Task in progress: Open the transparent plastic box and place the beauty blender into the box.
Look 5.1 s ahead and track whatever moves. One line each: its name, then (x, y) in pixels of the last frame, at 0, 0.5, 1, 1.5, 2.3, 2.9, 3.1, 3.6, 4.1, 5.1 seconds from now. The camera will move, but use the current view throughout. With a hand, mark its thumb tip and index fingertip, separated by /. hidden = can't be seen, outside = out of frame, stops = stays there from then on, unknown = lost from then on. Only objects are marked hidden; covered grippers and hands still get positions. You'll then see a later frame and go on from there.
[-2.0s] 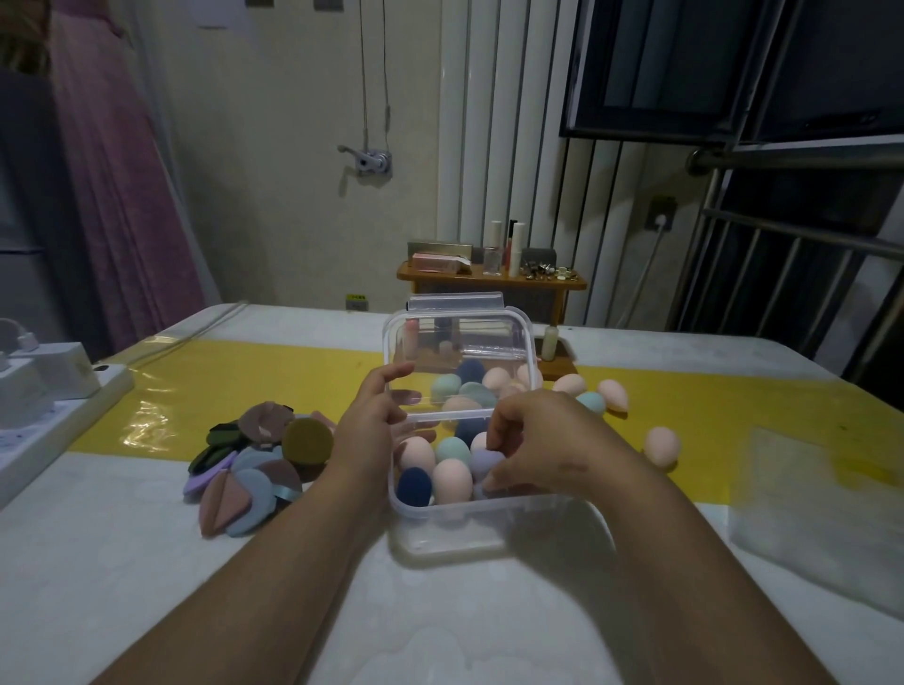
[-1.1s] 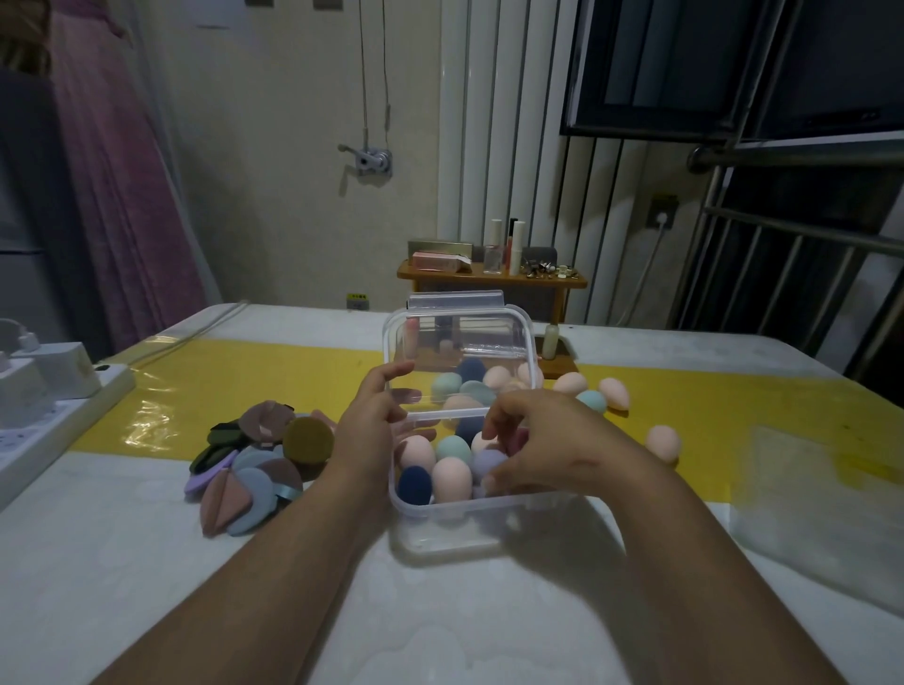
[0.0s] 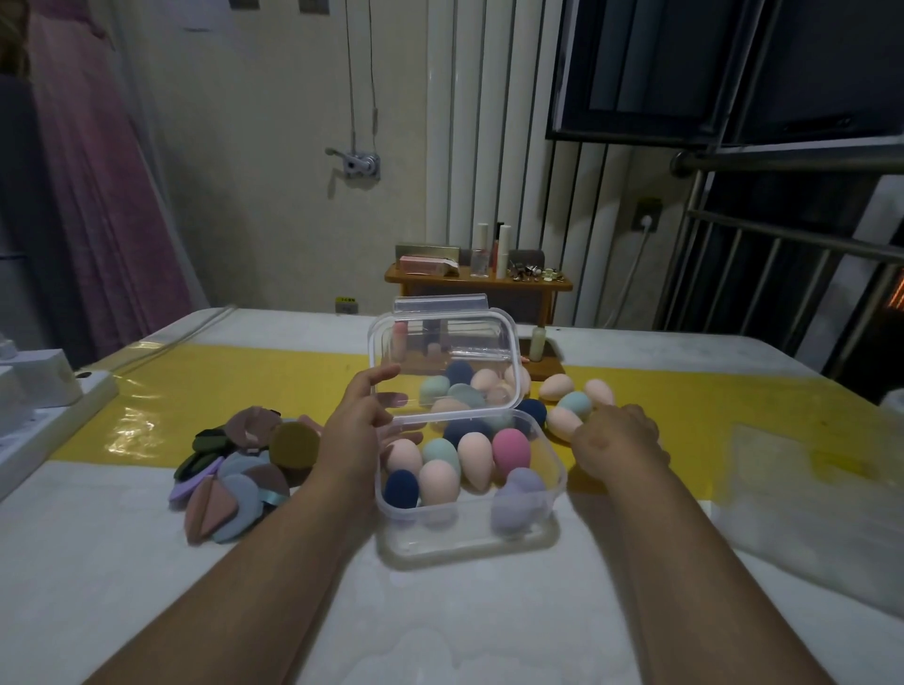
peach beauty blender: hidden hidden (482, 443) (474, 467) (471, 479) (461, 485) stops
pale pink beauty blender: (564, 422) (564, 422) (564, 422) (564, 422) (564, 422) (564, 422) (564, 419) (564, 411) (564, 405) (412, 454)
right hand: (581, 427)/(602, 419) (576, 388)/(569, 362) (491, 450)/(468, 424) (481, 476)/(465, 444) (467, 484)/(456, 458) (463, 485)/(448, 455) (464, 446)/(450, 430) (560, 407)/(559, 386) (561, 406)/(580, 388) (407, 434)/(395, 426)

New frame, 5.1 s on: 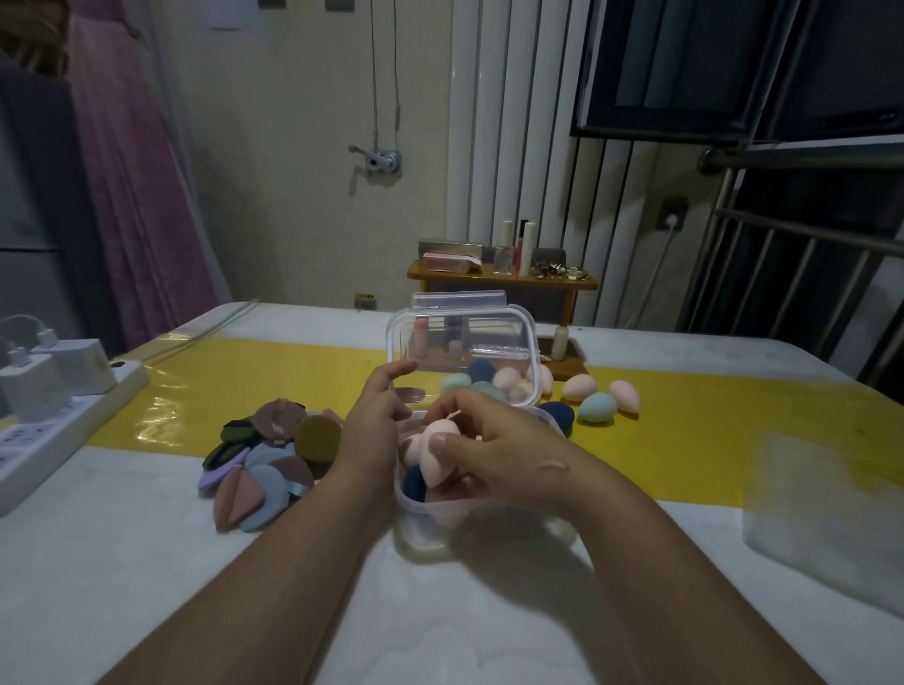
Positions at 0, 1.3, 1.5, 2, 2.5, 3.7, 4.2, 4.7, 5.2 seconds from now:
pale pink beauty blender: (439, 451) (424, 504) (424, 505) (422, 516) (420, 506) stops
navy beauty blender: (557, 418) (557, 418) (557, 418) (557, 418) hidden (479, 423) (452, 473) (458, 498) (459, 504)
right hand: (433, 431)/(421, 423) (417, 482)/(413, 484) (414, 478)/(419, 479) (424, 479)/(413, 490) (519, 390)/(491, 392) (481, 410)/(470, 402) (446, 474)/(451, 467) (467, 481)/(455, 482) (460, 484)/(449, 481)

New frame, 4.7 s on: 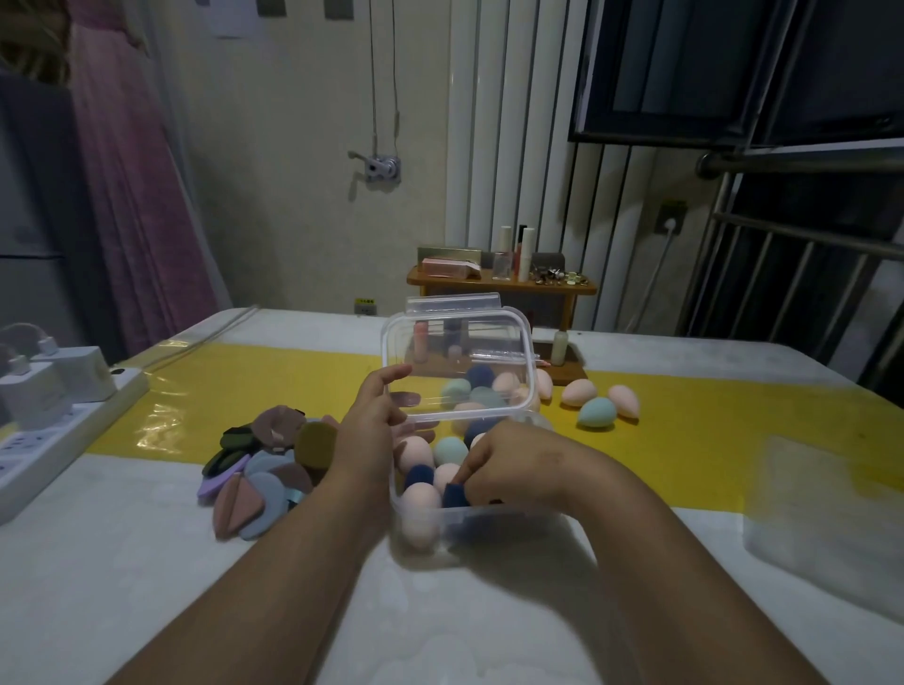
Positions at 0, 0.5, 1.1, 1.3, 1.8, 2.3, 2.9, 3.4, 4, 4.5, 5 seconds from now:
mint green beauty blender: (596, 412) (596, 412) (596, 412) (596, 412) hidden hidden hidden (526, 410) (507, 489) (498, 496) (499, 507)
right hand: (466, 487)/(454, 488) (459, 490)/(449, 487) (456, 481)/(451, 487) (478, 472)/(446, 484) (534, 401)/(519, 416) (584, 442)/(581, 397) (600, 425)/(596, 407) (517, 410)/(509, 380) (490, 458)/(483, 467) (496, 487)/(490, 480) (505, 475)/(491, 476)

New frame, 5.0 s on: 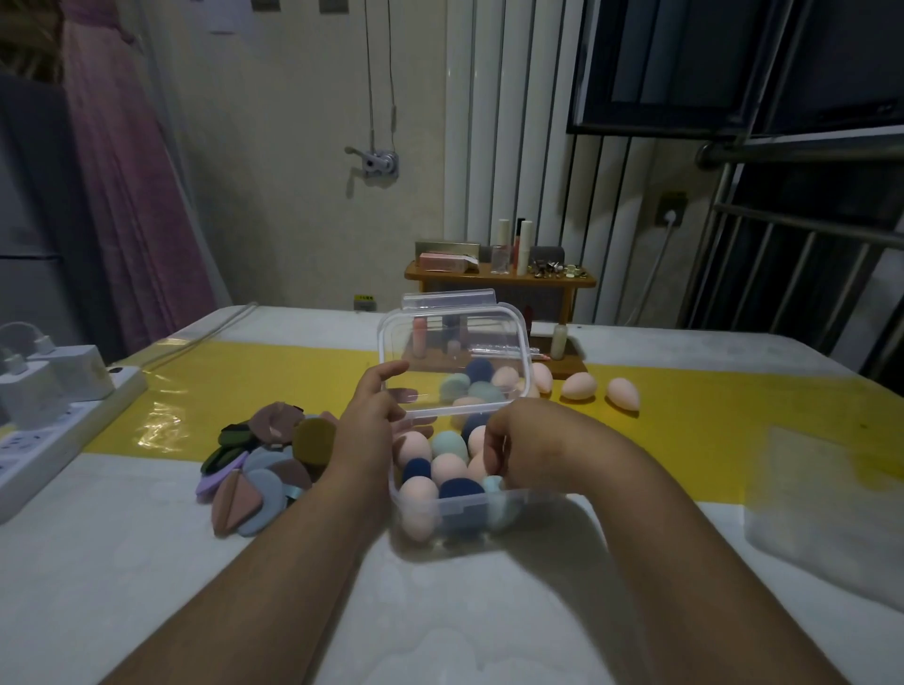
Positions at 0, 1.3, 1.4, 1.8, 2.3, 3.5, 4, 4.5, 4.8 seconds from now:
mint green beauty blender: (529, 418) (529, 418) (529, 418) (539, 406) (521, 409) hidden hidden (512, 458) (512, 458)
left hand: (394, 415)/(414, 365) (378, 407)/(399, 362) (377, 407)/(400, 362) (380, 408)/(401, 362) (378, 404)/(403, 362) (384, 411)/(406, 364) (382, 412)/(404, 364) (381, 410)/(403, 363) (376, 408)/(400, 362)
right hand: (504, 470)/(490, 470) (561, 406)/(544, 393) (553, 427)/(529, 412) (559, 408)/(546, 408) (513, 414)/(503, 392) (525, 444)/(516, 431) (523, 456)/(521, 440) (535, 400)/(510, 404) (560, 414)/(536, 388)

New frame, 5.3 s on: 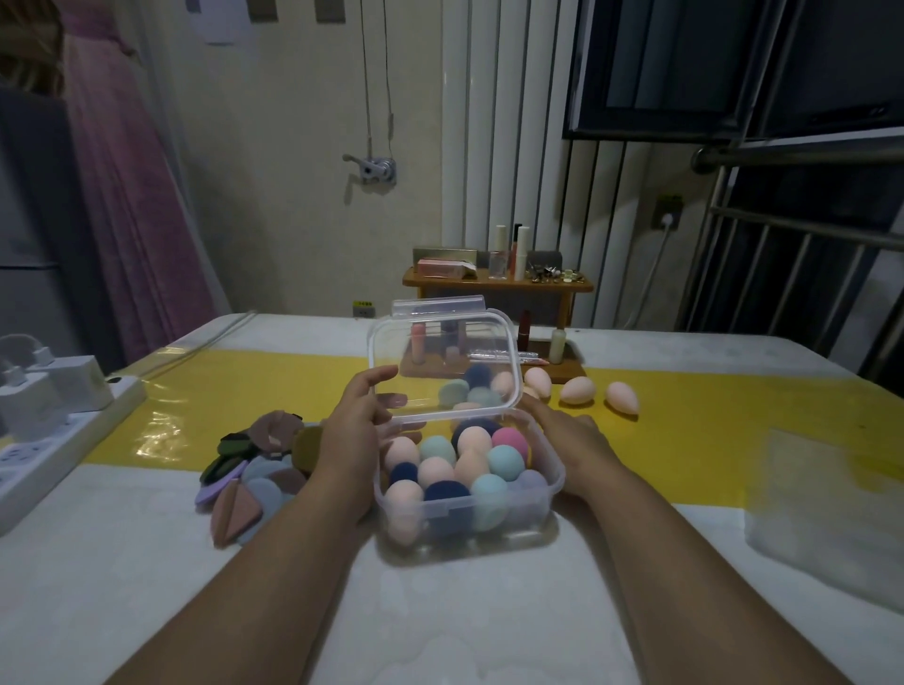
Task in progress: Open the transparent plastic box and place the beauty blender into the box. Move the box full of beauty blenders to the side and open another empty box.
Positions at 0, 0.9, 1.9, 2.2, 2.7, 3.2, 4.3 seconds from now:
clear plastic box with beauty blenders: (468, 487) (472, 487) (475, 464) (477, 463) (477, 461) (475, 462) (601, 394)
left hand: (378, 415)/(401, 371) (329, 359)/(392, 370) (430, 402)/(418, 405) (439, 417)/(428, 416) (441, 433)/(430, 415) (442, 514)/(423, 404) (559, 365)/(569, 372)
right hand: (505, 416)/(505, 392) (561, 351)/(515, 369) (527, 456)/(511, 416) (533, 454)/(500, 425) (520, 456)/(501, 431) (507, 520)/(506, 428) (699, 379)/(703, 359)

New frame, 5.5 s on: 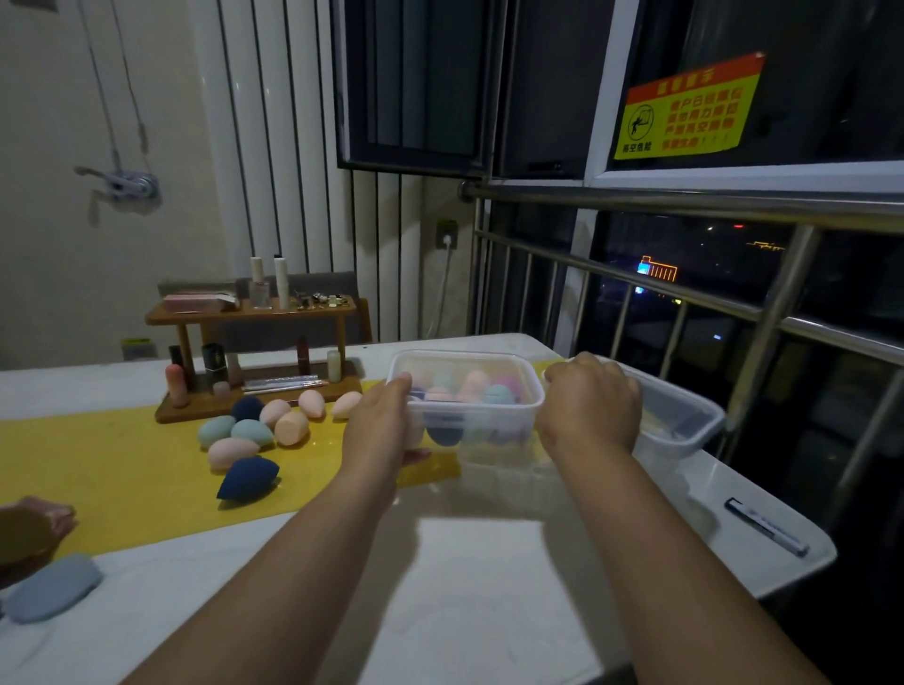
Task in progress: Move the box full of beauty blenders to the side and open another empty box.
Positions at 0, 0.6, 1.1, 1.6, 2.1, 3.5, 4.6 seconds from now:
clear plastic box with beauty blenders: (463, 400) (473, 406) (534, 401) stops
empty clear plastic box: (658, 419) (560, 331) (433, 325) (309, 385) (227, 533) (219, 525) (201, 512)
left hand: (404, 372)/(419, 384) (423, 377)/(445, 391) (381, 388)/(401, 385) (202, 434)/(222, 425) (166, 474)/(187, 458) (127, 483)/(152, 470) (141, 467)/(151, 444)
right hand: (564, 388)/(552, 373) (501, 321)/(480, 292) (378, 338)/(358, 303) (246, 418)/(221, 391) (132, 560)/(105, 545) (265, 450)/(257, 463) (278, 525)/(251, 460)

